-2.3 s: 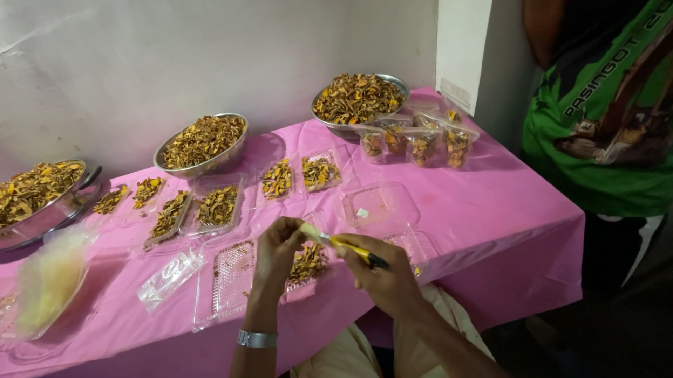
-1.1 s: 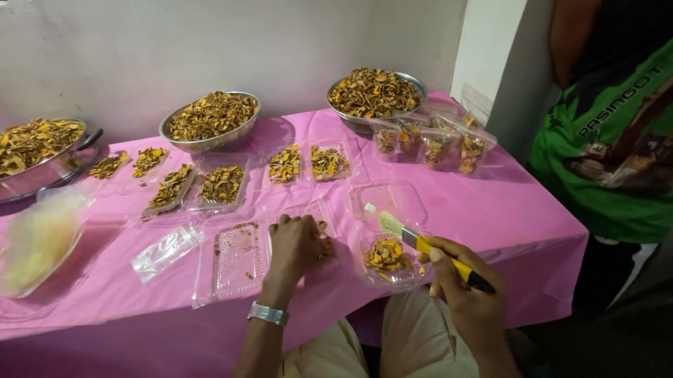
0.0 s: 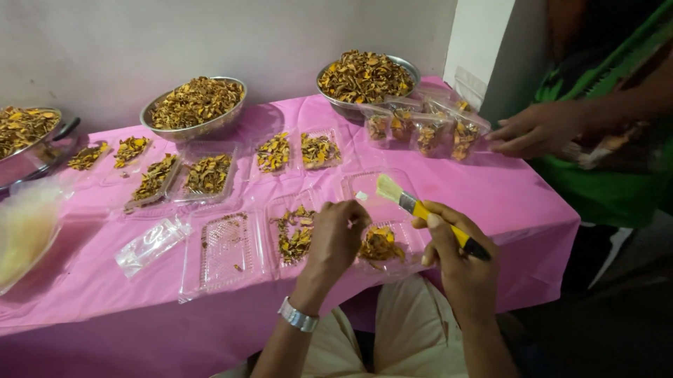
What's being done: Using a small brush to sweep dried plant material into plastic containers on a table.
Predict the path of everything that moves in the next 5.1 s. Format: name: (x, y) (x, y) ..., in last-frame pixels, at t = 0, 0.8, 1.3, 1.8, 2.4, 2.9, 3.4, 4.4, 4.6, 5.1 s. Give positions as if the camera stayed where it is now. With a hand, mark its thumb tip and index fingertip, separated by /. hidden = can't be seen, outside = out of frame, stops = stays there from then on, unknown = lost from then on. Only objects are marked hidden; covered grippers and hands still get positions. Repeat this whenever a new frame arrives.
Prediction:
small yellow-handled paintbrush: (431, 216) (438, 235) (378, 236) (441, 223) (450, 232) (443, 236) (363, 245) (454, 233) (451, 232) (433, 239)
left hand: (363, 222)/(368, 223) (303, 228)/(304, 226) (305, 216)/(308, 212) (357, 222)/(366, 220) (307, 249)/(308, 237) (294, 226)/(299, 226) (310, 227)/(315, 227) (353, 231)/(360, 221) (299, 240)/(302, 217) (304, 229)/(305, 225)
right hand: (432, 219)/(426, 205) (439, 237)/(430, 221) (377, 248)/(371, 226) (445, 228)/(438, 212) (455, 238)/(449, 220) (446, 240)/(438, 222) (367, 254)/(362, 236) (463, 239)/(453, 222) (459, 239)/(451, 222) (439, 245)/(429, 227)

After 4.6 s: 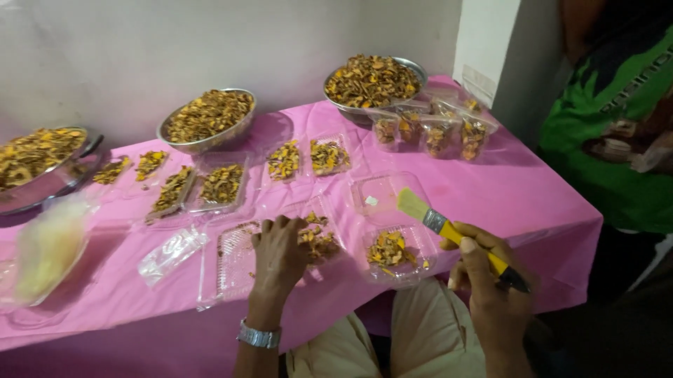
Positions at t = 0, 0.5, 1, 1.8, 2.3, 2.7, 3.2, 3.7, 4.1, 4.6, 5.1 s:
small yellow-handled paintbrush: (459, 237) (440, 245) (359, 242) (446, 229) (438, 236) (431, 240) (426, 246) (383, 244) (348, 242) (348, 242) (441, 224)
left hand: (309, 248)/(311, 224) (314, 236)/(315, 232) (309, 231)/(311, 220) (380, 238)/(388, 231) (302, 255)/(307, 242) (310, 237)/(311, 235) (310, 237)/(310, 234) (309, 233)/(313, 225) (306, 225)/(307, 227) (301, 228)/(305, 226) (368, 229)/(376, 225)
right hand: (467, 245)/(458, 227) (446, 251)/(436, 233) (357, 256)/(352, 234) (451, 235)/(442, 219) (442, 241)/(434, 223) (437, 246)/(428, 228) (428, 252)/(421, 234) (380, 251)/(373, 233) (349, 249)/(342, 232) (343, 257)/(338, 237) (443, 227)/(437, 213)

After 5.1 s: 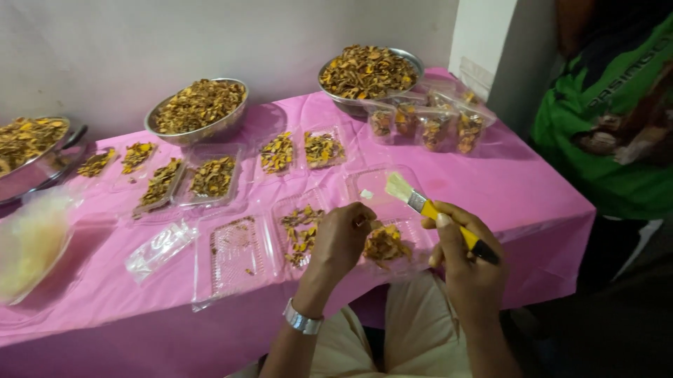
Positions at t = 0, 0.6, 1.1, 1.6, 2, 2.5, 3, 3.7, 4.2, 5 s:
small yellow-handled paintbrush: (440, 217) (332, 204) (309, 219) (318, 213) (321, 212) (306, 222) (301, 237) (352, 209) (436, 229) (334, 233)
small pile of dried yellow-brown plant pieces: (301, 235) (305, 235) (284, 243) (286, 245) (291, 243) (295, 242) (287, 251) (310, 241) stops
left hand: (363, 223)/(372, 219) (312, 275)/(298, 252) (303, 266)/(304, 255) (302, 266)/(300, 257) (300, 267)/(299, 257) (295, 267)/(292, 260) (286, 270)/(282, 259) (292, 264)/(294, 256) (312, 229)/(312, 230) (293, 216)/(295, 215)
right hand: (442, 220)/(435, 206) (324, 214)/(318, 199) (309, 226)/(303, 216) (313, 218)/(311, 209) (314, 220)/(314, 210) (310, 231)/(299, 221) (311, 246)/(294, 238) (355, 222)/(344, 202) (437, 237)/(432, 222) (335, 242)/(329, 227)

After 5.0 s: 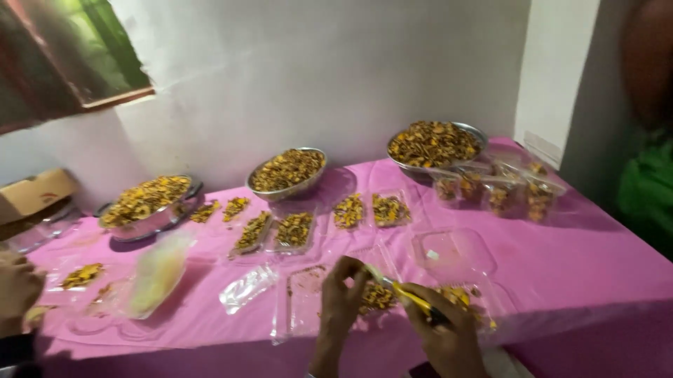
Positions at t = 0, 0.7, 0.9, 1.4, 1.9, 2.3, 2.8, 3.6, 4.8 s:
small yellow-handled paintbrush: (406, 294) (551, 302) (549, 302) (498, 312) (468, 305) (420, 292) (413, 297) (527, 311) (543, 299)
left hand: (365, 273)/(367, 273) (424, 288)/(430, 307) (386, 297)/(387, 285) (374, 285)/(380, 284) (376, 287)/(379, 289) (374, 282)/(376, 280) (370, 276)/(373, 278) (434, 308)/(435, 301) (376, 312)/(373, 288)
right hand: (407, 302)/(402, 288) (555, 309)/(549, 292) (552, 310)/(544, 293) (503, 321)/(496, 304) (467, 310)/(461, 296) (417, 307)/(414, 285) (414, 306)/(408, 293) (531, 309)/(520, 299) (544, 302)/(536, 288)

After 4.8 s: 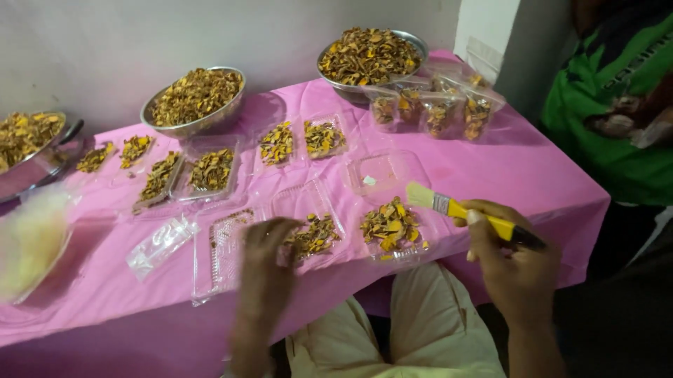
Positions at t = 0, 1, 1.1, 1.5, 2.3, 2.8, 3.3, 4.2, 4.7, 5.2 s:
small yellow-handled paintbrush: (473, 215) (434, 234) (430, 235) (428, 238) (378, 245) (339, 238) (459, 210) (408, 238) (366, 237) (413, 220)
left hand: (307, 248)/(302, 223) (322, 234)/(324, 218) (333, 234)/(328, 222) (319, 228)/(321, 226) (297, 229)/(307, 227) (297, 218)/(299, 216) (358, 221)/(367, 218) (308, 239)/(308, 236) (308, 221)/(309, 223) (333, 219)/(336, 217)
right hand: (474, 218)/(468, 204) (436, 239)/(427, 225) (434, 240)/(425, 227) (434, 242)/(423, 231) (376, 250)/(369, 238) (348, 249)/(341, 235) (462, 220)/(456, 203) (410, 246)/(402, 228) (367, 252)/(364, 230) (419, 232)/(417, 216)

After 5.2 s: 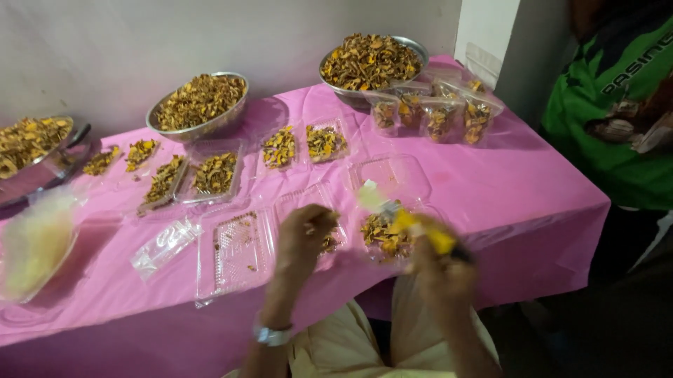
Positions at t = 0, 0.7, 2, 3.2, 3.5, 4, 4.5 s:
small yellow-handled paintbrush: (412, 224) (442, 231) (344, 242) (451, 230) (419, 245) (416, 247) (391, 251)
left hand: (333, 222)/(336, 220) (297, 256)/(296, 230) (300, 226)/(305, 216) (305, 247)/(305, 226) (323, 242)/(325, 235) (318, 249)/(314, 237) (301, 236)/(307, 230)
right hand: (418, 235)/(416, 219) (449, 238)/(442, 223) (353, 257)/(349, 237) (457, 237)/(447, 222) (426, 253)/(417, 235) (420, 255)/(412, 238) (392, 259)/(385, 242)

